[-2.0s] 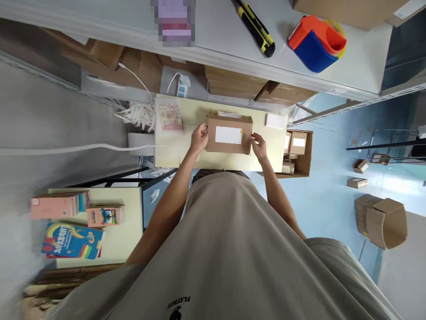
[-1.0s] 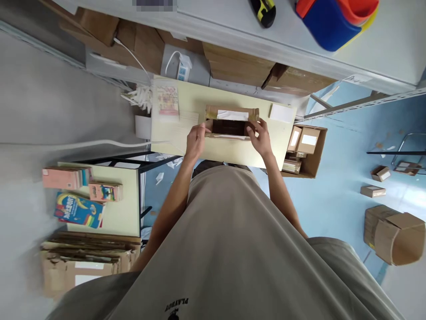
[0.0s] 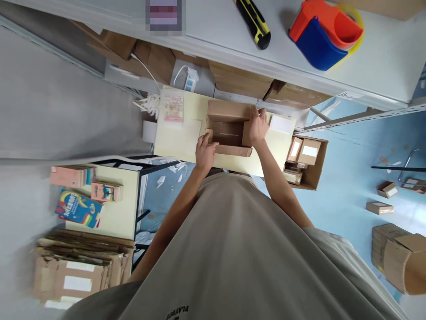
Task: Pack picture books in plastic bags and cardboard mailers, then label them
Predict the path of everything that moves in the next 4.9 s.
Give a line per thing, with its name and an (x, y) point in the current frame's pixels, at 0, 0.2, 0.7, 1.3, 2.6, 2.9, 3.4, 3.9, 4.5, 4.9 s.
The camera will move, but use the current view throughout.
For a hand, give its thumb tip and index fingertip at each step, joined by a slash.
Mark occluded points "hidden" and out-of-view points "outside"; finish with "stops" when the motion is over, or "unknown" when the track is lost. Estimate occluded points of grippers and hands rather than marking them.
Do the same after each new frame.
picture book in plastic bag: (173, 108) (173, 108) (173, 108) (173, 108) (166, 103) (192, 115) (231, 123) (231, 135) (226, 131) (226, 131)
left hand: (213, 149)/(220, 145) (217, 147)/(220, 137) (212, 136)/(214, 128) (201, 137)/(208, 129) (147, 100)/(152, 101) (172, 106)/(179, 112) (223, 121)/(226, 117) (228, 134)/(233, 132) (206, 139)/(205, 132) (212, 147)/(206, 128)
right hand: (248, 112)/(250, 112) (236, 124)/(245, 114) (256, 130)/(256, 124) (257, 139)/(255, 135) (168, 109)/(171, 109) (198, 123)/(203, 123) (242, 122)/(251, 107) (243, 134)/(235, 131) (260, 137)/(262, 130) (241, 146)/(244, 135)

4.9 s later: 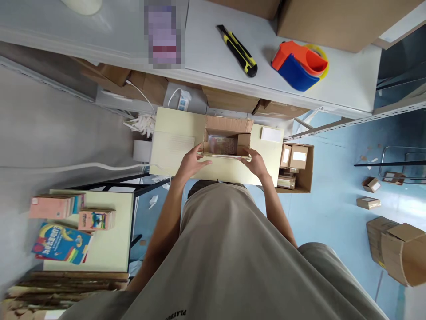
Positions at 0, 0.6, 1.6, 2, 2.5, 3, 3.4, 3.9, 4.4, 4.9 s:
small brown cardboard box: (226, 140) (228, 137) (233, 150) (232, 152) (232, 149) stops
orange and blue tape dispenser: (300, 65) (300, 65) (300, 65) (300, 65) (300, 65) (297, 63) (265, 119) (235, 145) (215, 161) (215, 163)
left hand: (211, 161)/(203, 144) (211, 144)/(203, 117) (213, 148)/(213, 147) (215, 149)/(213, 149) (216, 133)/(217, 130) (267, 104)/(273, 103) (240, 145)/(245, 146) (223, 155)/(225, 153) (196, 147)/(202, 150) (203, 150)/(206, 154)
right hand: (239, 157)/(240, 148) (242, 139)/(254, 123) (250, 150)/(249, 148) (251, 152)/(249, 150) (265, 136)/(266, 127) (287, 68)/(297, 65) (259, 128)/(259, 123) (225, 156)/(231, 151) (208, 174)/(219, 165) (208, 169)/(222, 169)

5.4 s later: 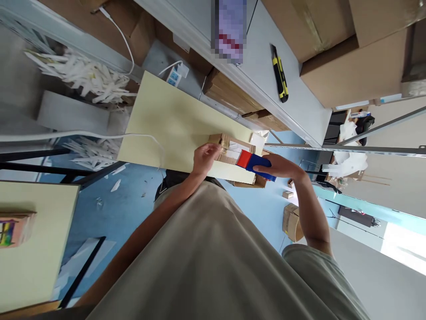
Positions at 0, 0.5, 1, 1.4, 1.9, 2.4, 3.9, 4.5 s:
orange and blue tape dispenser: (255, 164) (255, 155) (248, 151) (245, 151) (245, 153) (258, 158) (271, 164) (256, 163)
left hand: (221, 144)/(218, 148) (211, 142)/(208, 145) (213, 143)/(213, 146) (214, 148)/(213, 148) (222, 153)/(226, 141) (220, 155)/(224, 147) (219, 144)/(217, 143) (219, 144)/(216, 142)
right hand: (251, 170)/(262, 172) (248, 159)/(264, 163) (241, 153)/(258, 160) (235, 154)/(253, 159) (237, 155)/(254, 161) (248, 162)/(264, 166) (266, 168)/(272, 167) (255, 166)/(257, 165)

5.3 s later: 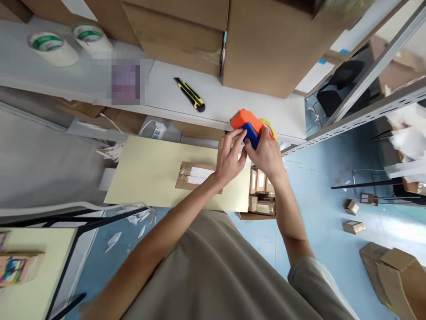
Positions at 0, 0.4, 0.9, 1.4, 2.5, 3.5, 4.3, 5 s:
small brown cardboard box: (196, 177) (196, 177) (201, 177) (202, 178) (195, 165) stops
orange and blue tape dispenser: (252, 128) (241, 100) (239, 108) stops
left hand: (245, 148)/(246, 128) (242, 136)/(241, 114) (183, 173)/(182, 170) (186, 175)/(187, 178) (173, 185)/(173, 176) (229, 166)/(231, 163) (232, 161)/(231, 160) (245, 171)/(246, 164)
right hand: (245, 137)/(255, 130) (238, 109)/(244, 97) (223, 171)/(231, 163) (223, 181)/(227, 178) (216, 182)/(217, 183) (246, 163)/(245, 164) (248, 161)/(246, 165) (247, 157)/(245, 159)

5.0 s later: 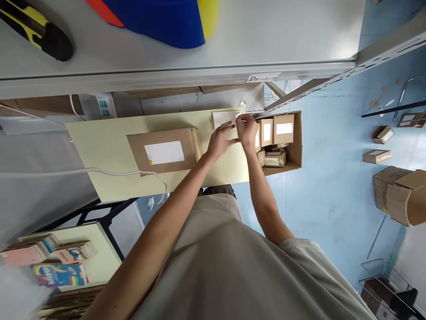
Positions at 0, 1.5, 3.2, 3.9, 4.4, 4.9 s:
white shipping label: (228, 119) hidden (131, 196) outside outside outside
left hand: (239, 138)/(238, 126) (244, 135)/(244, 114) (121, 219)/(132, 212) (30, 247)/(58, 234) (62, 204)/(66, 203) unknown

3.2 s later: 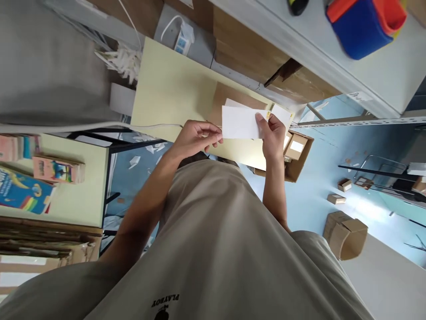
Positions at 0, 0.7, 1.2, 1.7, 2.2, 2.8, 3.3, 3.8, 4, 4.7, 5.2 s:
white shipping label: (242, 123) (137, 111) (116, 94) (137, 101) (177, 115) (220, 116) (227, 122) (229, 124) (230, 124) (236, 114) (236, 114)
left hand: (224, 137)/(221, 138) (137, 121)/(149, 125) (136, 104)/(138, 106) unknown
right hand: (258, 113)/(258, 125) (130, 121)/(136, 122) (137, 104)/(138, 111) (143, 108)/(149, 116) (187, 125)/(190, 132) (206, 132)/(206, 133) (239, 131)/(236, 136) (239, 133)/(237, 141) (241, 132)/(239, 140) (249, 124)/(245, 129) (249, 125)/(245, 128)

